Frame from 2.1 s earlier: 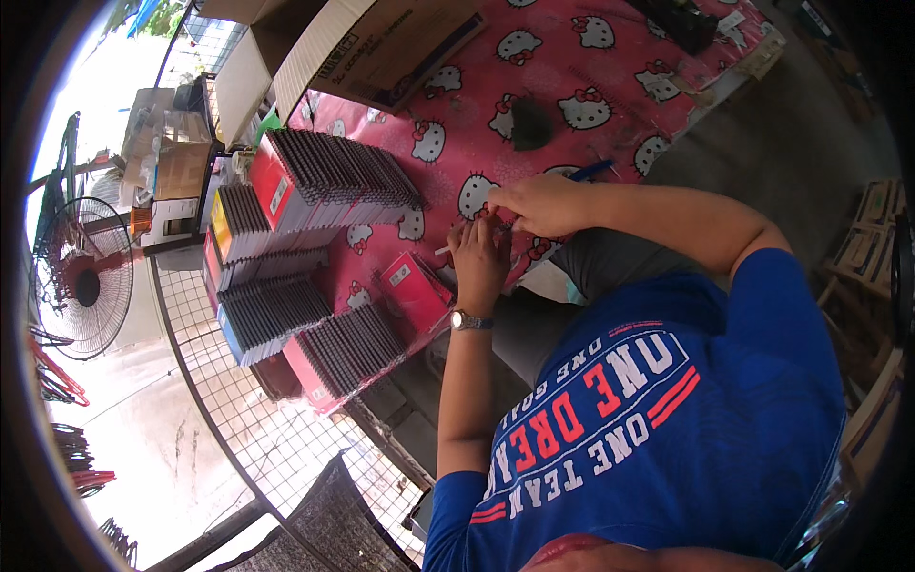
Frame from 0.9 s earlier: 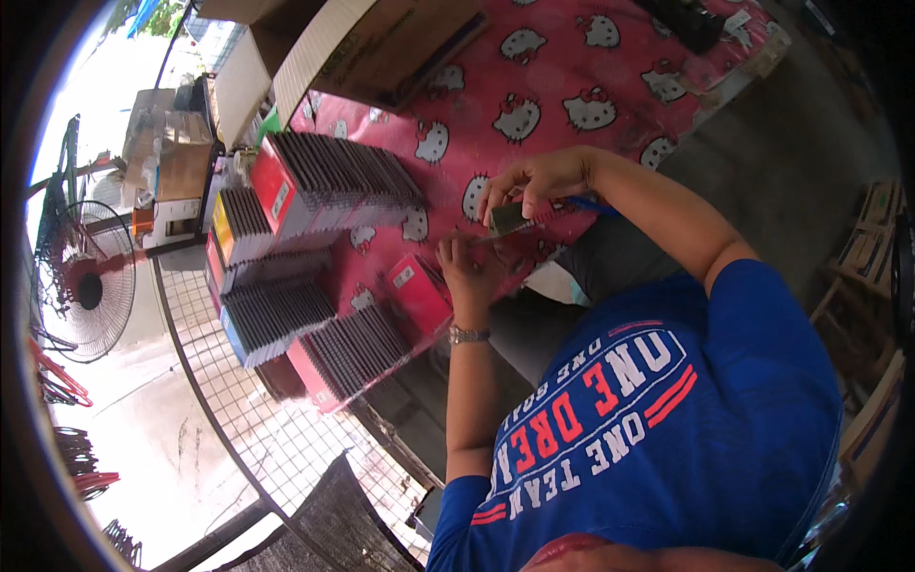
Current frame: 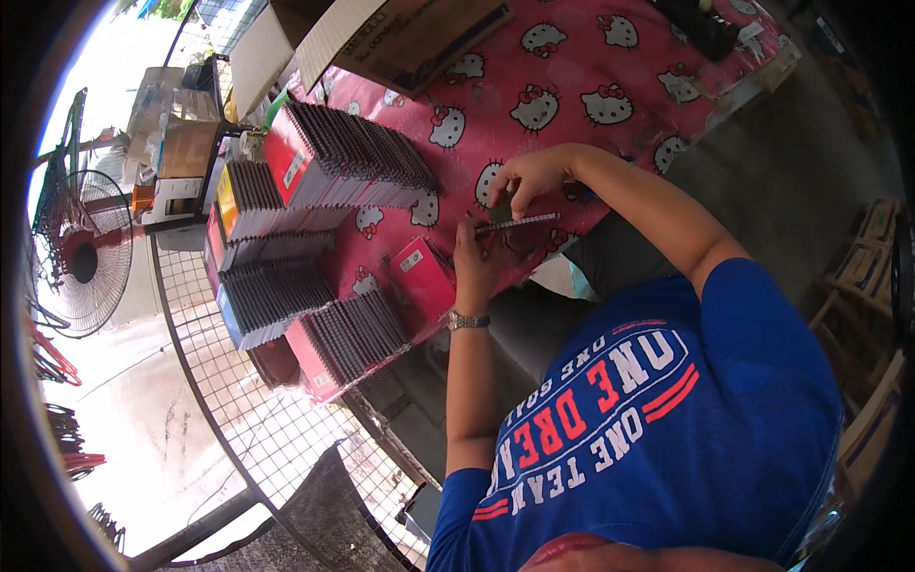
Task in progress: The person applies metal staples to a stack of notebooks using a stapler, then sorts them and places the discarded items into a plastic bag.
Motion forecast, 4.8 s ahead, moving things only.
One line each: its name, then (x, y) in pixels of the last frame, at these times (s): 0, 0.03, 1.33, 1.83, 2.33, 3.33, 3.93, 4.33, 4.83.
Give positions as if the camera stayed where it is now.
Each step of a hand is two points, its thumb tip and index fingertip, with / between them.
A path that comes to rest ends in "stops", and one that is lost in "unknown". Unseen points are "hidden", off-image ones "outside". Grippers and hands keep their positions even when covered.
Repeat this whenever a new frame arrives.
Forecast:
dark stone block: (502, 209) (505, 204) (518, 155) (505, 184) (514, 145) stops
red spiral notebook: (520, 243) (521, 241) (526, 235) (521, 242) (529, 219) (442, 258) (426, 222) (422, 222) (422, 229)
blue-handled pliers: (603, 194) (603, 194) (603, 194) (595, 207) (588, 220) (514, 234) (450, 277) (455, 280) (447, 286)
left hand: (497, 230)/(481, 219) (498, 229)/(482, 219) (497, 233)/(488, 219) (497, 240)/(486, 227) (487, 235)/(483, 238) (417, 277)/(409, 266) (418, 259)/(406, 254) (413, 269)/(405, 263) (415, 275)/(408, 271)
right hand: (517, 216)/(489, 211) (517, 216)/(490, 210) (513, 154)/(508, 135) (512, 220)/(502, 206) (588, 230)/(576, 192) (522, 251)/(511, 220) (472, 290)/(449, 251) (467, 294)/(450, 258) (464, 301)/(448, 267)

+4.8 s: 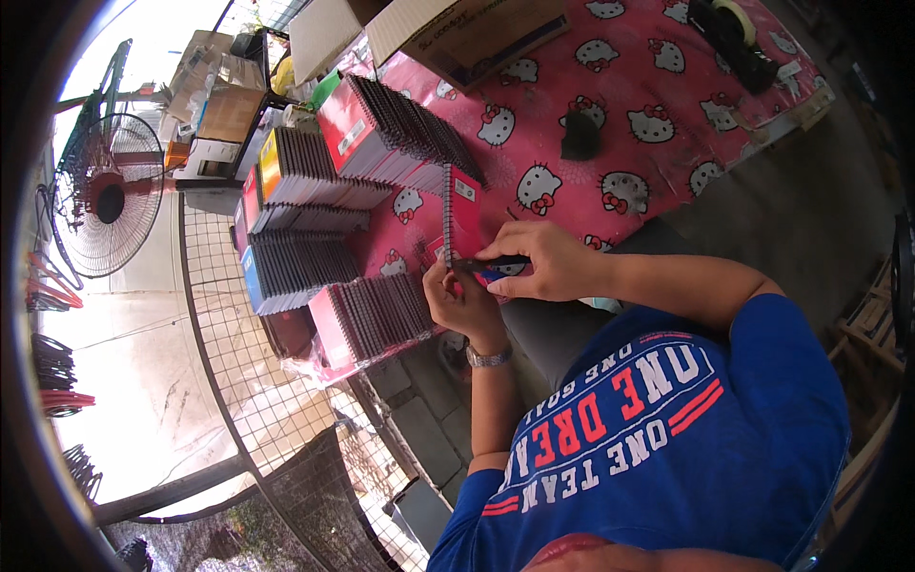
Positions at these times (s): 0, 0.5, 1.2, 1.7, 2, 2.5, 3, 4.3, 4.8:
red spiral notebook: (463, 217) (467, 225) (455, 249) (492, 263) (263, 215) (245, 172) (248, 297) (309, 338) (309, 338)
small stack of red notebooks: (440, 253) (440, 253) (461, 259) (496, 273) (262, 223) (243, 169) (255, 293) (325, 338) (325, 338)
blue-handled pliers: (493, 265) (495, 268) (592, 181) stops
left hand: (450, 261)/(444, 257) (446, 269)/(437, 260) (445, 258)/(430, 255) (481, 263)/(475, 249) (258, 221)/(259, 190) (256, 180)/(243, 160) (250, 305)/(257, 286) (342, 461)/(343, 444) (444, 450)/(447, 440)
right hand: (498, 289)/(485, 256) (494, 275)/(484, 273) (456, 252)/(467, 233) (477, 254)/(493, 214) (271, 232)/(258, 124) (254, 174)/(246, 127) (254, 320)/(275, 239) (591, 192)/(585, 148) (601, 178)/(590, 142)

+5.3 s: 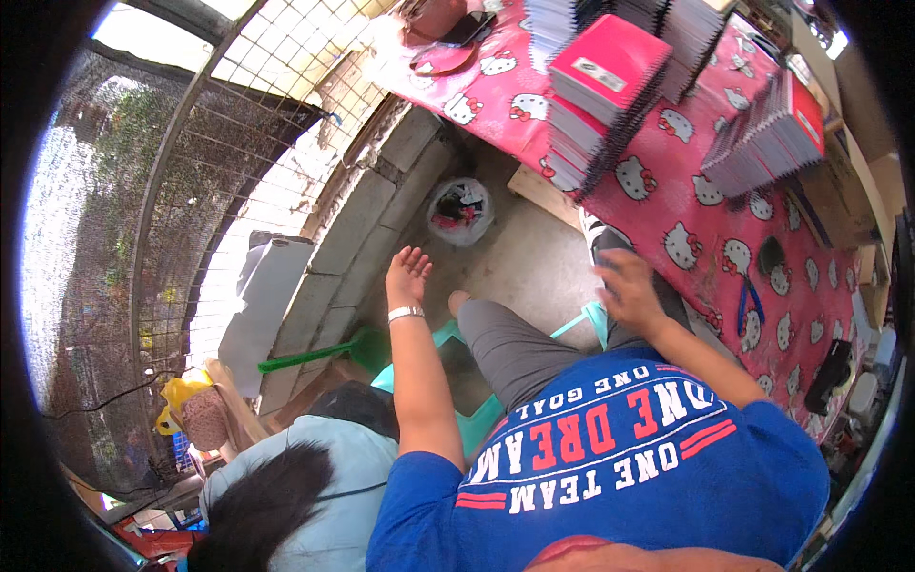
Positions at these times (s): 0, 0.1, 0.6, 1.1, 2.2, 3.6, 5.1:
plastic bag of scraps: (460, 212) (460, 212) (460, 212) (463, 215) (474, 229) (486, 241) (462, 215)
left hand: (402, 250)/(409, 246) (410, 255)/(417, 252) (452, 290)/(460, 289) (449, 256)/(452, 261) (435, 251)/(435, 252) (433, 283)/(426, 276) (477, 278)/(470, 269)
right hand: (603, 291)/(598, 270) (550, 283)/(540, 265) (494, 227)/(497, 223) (489, 194)/(499, 192) (507, 231)/(516, 229) (516, 272)/(516, 265) (585, 430)/(596, 433)

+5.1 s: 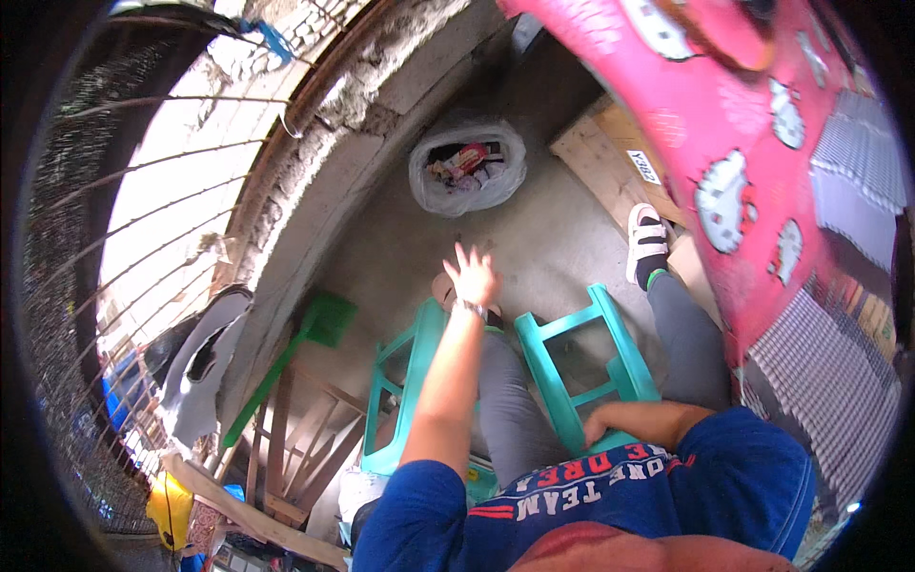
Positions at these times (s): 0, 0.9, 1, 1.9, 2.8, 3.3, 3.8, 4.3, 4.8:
blue-handled pliers: hidden (761, 458) (761, 458) (755, 442) hidden hidden hidden (808, 540) (808, 540)
left hand: (497, 276)/(485, 255) (659, 410)/(650, 380) (691, 448)/(688, 423) (803, 490)/(802, 497) (795, 483)/(797, 471) (802, 496)/(804, 488) (803, 503)/(803, 496) (799, 496)/(805, 486) (800, 492)/(802, 486)
right hand: (581, 453)/(584, 446) (738, 453)/(747, 444) (752, 421)/(768, 408) (728, 419)/(752, 404) (816, 467)/(830, 464) (817, 464)/(839, 468) (828, 471)/(833, 462) (823, 461)/(827, 457) (820, 466)/(829, 457)

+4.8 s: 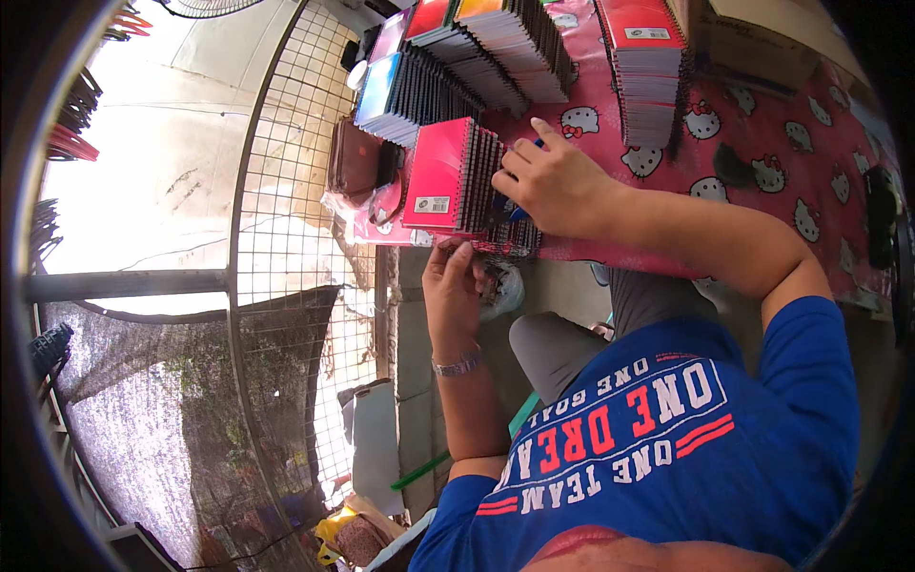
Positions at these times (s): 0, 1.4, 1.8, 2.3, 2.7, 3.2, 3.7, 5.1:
blue-handled pliers: (510, 207) (525, 223) (529, 224) (538, 224) (540, 224) (542, 221) (545, 221) (543, 233)
left hand: (463, 243)/(459, 242) (476, 252)/(473, 248) (483, 255)/(478, 251) (488, 253)/(483, 249) (493, 253)/(486, 248) (493, 251)/(487, 247) (502, 251)/(495, 250) (509, 253)/(500, 250)
right hand: (518, 190)/(510, 179) (537, 206)/(536, 200) (539, 210)/(537, 201) (538, 209)/(536, 201) (543, 214)/(542, 206) (543, 208)/(542, 200) (546, 205)/(545, 198) (548, 220)/(548, 212)

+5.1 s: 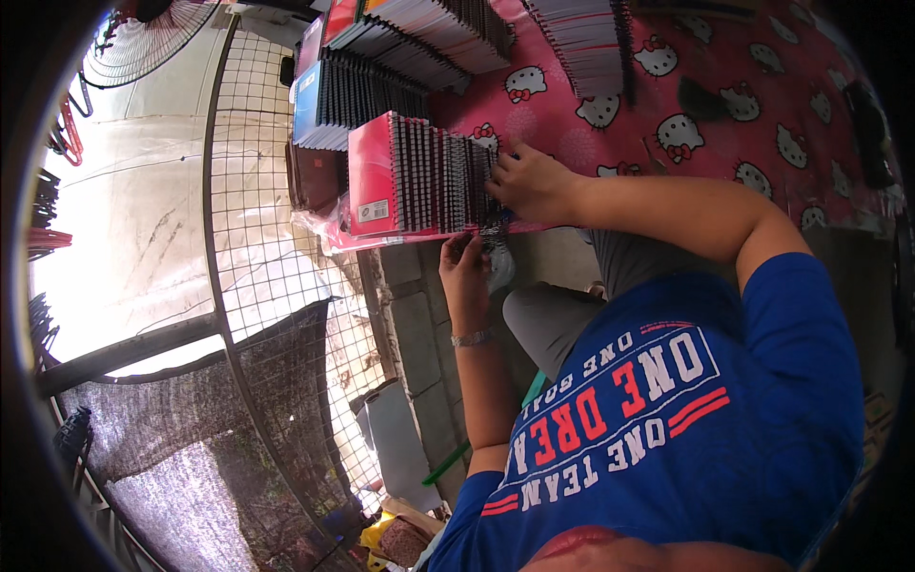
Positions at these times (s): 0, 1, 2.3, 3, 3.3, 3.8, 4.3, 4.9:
blue-handled pliers: (496, 213) (498, 217) (507, 213) (514, 206) (512, 207) (511, 210) stops
left hand: (477, 236)/(467, 235) (485, 239)/(472, 235) (499, 236)/(484, 233) (496, 233)/(482, 234) (504, 231)/(485, 230) (503, 232)/(481, 229) (495, 233)/(479, 234) (502, 232)/(484, 229)
right hand: (508, 195)/(507, 186) (516, 203)/(512, 194) (522, 200)/(522, 195) stops

